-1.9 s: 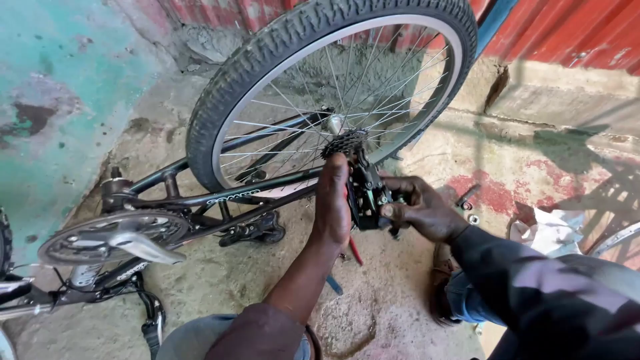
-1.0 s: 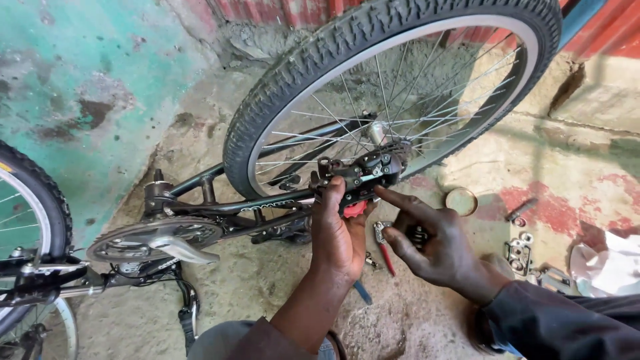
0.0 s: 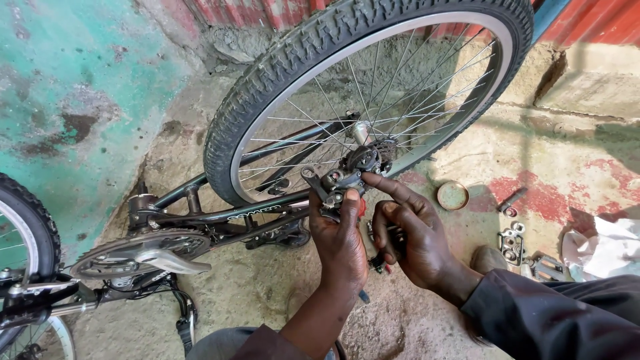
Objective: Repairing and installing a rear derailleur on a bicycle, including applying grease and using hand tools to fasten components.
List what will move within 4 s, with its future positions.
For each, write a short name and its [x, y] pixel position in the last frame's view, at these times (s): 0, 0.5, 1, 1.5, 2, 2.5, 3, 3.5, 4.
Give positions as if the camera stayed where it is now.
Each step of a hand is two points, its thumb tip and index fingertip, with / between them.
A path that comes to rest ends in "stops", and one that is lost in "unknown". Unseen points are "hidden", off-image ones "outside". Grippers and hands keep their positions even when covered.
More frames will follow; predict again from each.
black rear derailleur with red pulley: [345, 180] [347, 183] [342, 199] [345, 195] [344, 193] [347, 193] stops
mint-green folding hex multi-tool: [386, 250] [390, 249] [399, 235] [391, 236] [381, 239] [382, 240] [382, 226] [394, 230] [404, 234]
left hand: [356, 195]/[336, 179] [359, 195]/[338, 178] [340, 208]/[327, 196] [342, 206]/[325, 194] [342, 205]/[317, 199] [343, 204]/[323, 195] [346, 205]/[320, 199] [345, 207]/[321, 200] [349, 207]/[325, 198]
right hand: [389, 212]/[366, 177] [393, 206]/[366, 173] [419, 189]/[399, 168] [407, 187]/[390, 165] [403, 183]/[391, 162] [398, 188]/[391, 164] [384, 206]/[393, 166] [391, 207]/[394, 165] [398, 199]/[392, 169]

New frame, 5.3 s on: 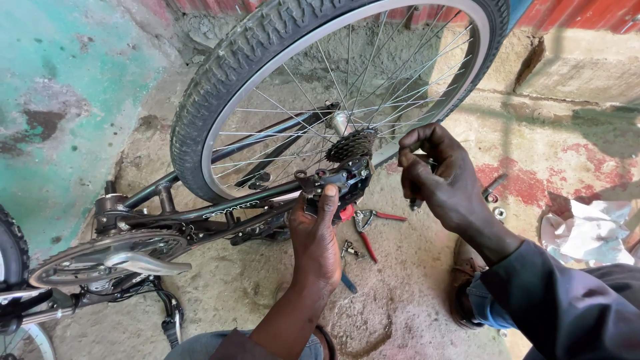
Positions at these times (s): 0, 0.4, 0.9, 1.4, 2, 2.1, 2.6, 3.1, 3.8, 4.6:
black rear derailleur with red pulley: [337, 186] [336, 183] [336, 194] [313, 214] [344, 212] [353, 212] [350, 216] [393, 199] [362, 186] [359, 183]
mint-green folding hex multi-tool: [420, 186] [422, 201] [432, 174] [450, 170] [393, 213] [398, 211] [417, 215] [459, 179] [452, 210] [409, 203]
left hand: [333, 190]/[327, 178] [312, 186]/[316, 178] [260, 178]/[307, 172] [245, 173]/[275, 195] [295, 166]/[318, 193] [305, 163]/[326, 192] [290, 161]/[319, 186] [352, 167]/[389, 178] [323, 180]/[348, 175] [321, 181]/[334, 171]
right hand: [408, 154]/[405, 142] [421, 148]/[418, 164] [375, 209]/[363, 197] [484, 146]/[467, 127] [371, 212]/[358, 189] [376, 213]/[360, 180] [386, 271]/[370, 207] [428, 214]/[409, 172] [447, 163]/[424, 168] [398, 213]/[391, 196]

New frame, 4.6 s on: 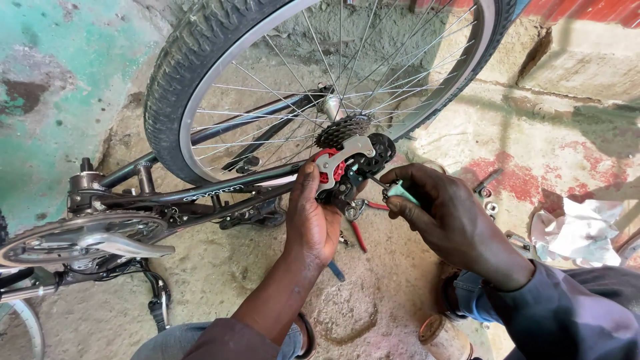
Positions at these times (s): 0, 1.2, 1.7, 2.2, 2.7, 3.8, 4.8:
black rear derailleur with red pulley: [352, 170] [361, 170] [345, 165] [308, 195] stops
mint-green folding hex multi-tool: [402, 194] [410, 221] [414, 214] [395, 165] [382, 195] [378, 186] [379, 202]
left hand: [312, 167]/[326, 156] [320, 166]/[326, 151] [307, 165]/[316, 150] [268, 196]/[284, 184] [265, 193]/[281, 185] [268, 190]/[285, 183] [270, 190]/[284, 181]
right hand: [390, 204]/[384, 186] [392, 182]/[382, 180] [413, 181]/[394, 174] [388, 170]/[389, 157] [370, 163]/[370, 165] [375, 149]/[376, 154] [388, 149]/[369, 146]

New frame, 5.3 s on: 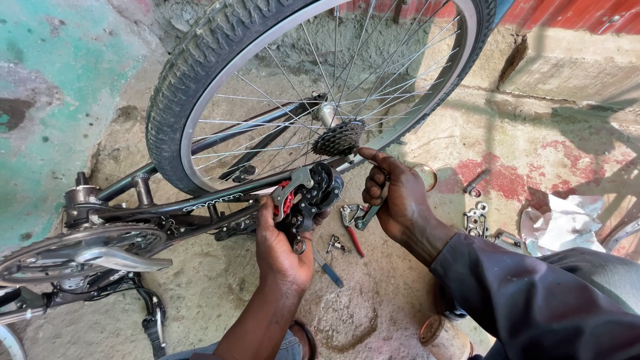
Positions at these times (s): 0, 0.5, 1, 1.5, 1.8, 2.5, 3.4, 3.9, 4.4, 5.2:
black rear derailleur with red pulley: [307, 196] [307, 197] [307, 196] [308, 196] [306, 196] [305, 192] [377, 220] [392, 219] [456, 193] [453, 206]
mint-green folding hex multi-tool: [373, 205] [370, 204] [370, 205] [373, 196] [381, 189] [373, 200] hidden hidden hidden hidden
tan jar of red grease: [445, 338] [445, 338] [445, 338] [445, 338] [445, 338] [445, 338] [445, 338] [445, 338] [442, 332] [359, 257]
left hand: [265, 194]/[282, 184] [265, 194]/[282, 184] [265, 193]/[282, 182] [266, 193]/[282, 184] [264, 194]/[281, 185] [264, 194]/[280, 184] [349, 212]/[356, 224] [371, 223]/[374, 233] [442, 340]/[414, 315] [339, 250]/[350, 256]
right hand: [379, 158]/[362, 150] [375, 158]/[358, 148] [375, 158]/[358, 150] [383, 146]/[358, 145] [396, 137]/[374, 138] [382, 147]/[359, 147] [386, 181]/[393, 180] [396, 234]/[396, 219] [455, 198]/[455, 209] [410, 220]/[412, 223]

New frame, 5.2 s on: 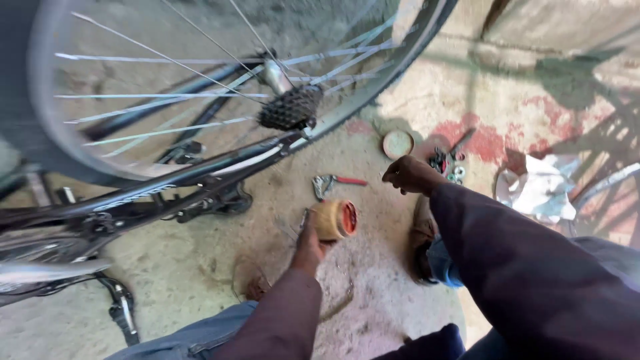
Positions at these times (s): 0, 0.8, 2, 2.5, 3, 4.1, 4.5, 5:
mint-green folding hex multi-tool: hidden hidden hidden hidden [351, 213] [325, 184] [319, 185] [328, 182]
tan jar of red grease: [333, 220] [280, 185] [248, 258] [255, 248] [228, 228] [204, 220] stops
left hand: [314, 212]/[326, 217] [245, 150]/[272, 143] [225, 218]/[242, 216] [231, 224]/[249, 213] [201, 220]/[226, 204] [181, 218]/[206, 200] stops
right hand: [387, 178]/[390, 181] [357, 150]/[371, 151] [332, 225]/[313, 212] [332, 217]/[313, 210] [331, 146]/[311, 119] [324, 117]/[302, 99] [324, 106]/[297, 100] [333, 114]/[308, 101]

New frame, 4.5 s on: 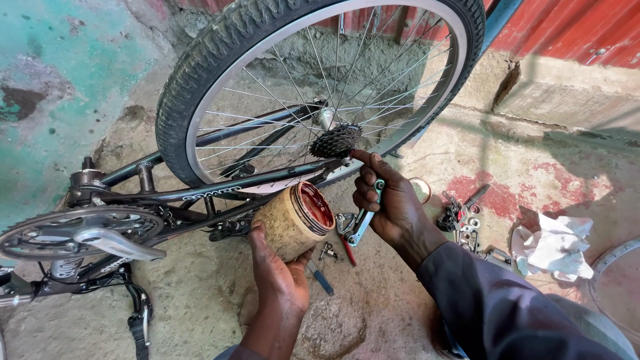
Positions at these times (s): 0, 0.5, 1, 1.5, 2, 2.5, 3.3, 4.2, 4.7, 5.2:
mint-green folding hex multi-tool: [366, 214] [371, 213] [367, 214] [373, 229] hidden hidden hidden [393, 230] hidden hidden
tan jar of red grease: [295, 220] [295, 220] [296, 220] [298, 220] [297, 220] [299, 219] [301, 220] [306, 222] [372, 253] [392, 223]
left hand: [258, 228]/[271, 219] [258, 227]/[270, 218] [260, 226]/[270, 218] [261, 227]/[274, 217] [262, 226]/[275, 216] [262, 226]/[275, 217] [267, 227]/[277, 219] [274, 219]/[285, 217] [353, 237]/[367, 247] [372, 217]/[379, 235]
right hand: [376, 156]/[356, 151] [381, 162]/[362, 153] [374, 161]/[355, 151] [352, 180]/[360, 151] [347, 185]/[360, 151] [352, 193]/[360, 155] [359, 189]/[356, 152] [365, 174]/[356, 162] [406, 216]/[411, 196] [389, 231]/[417, 205]

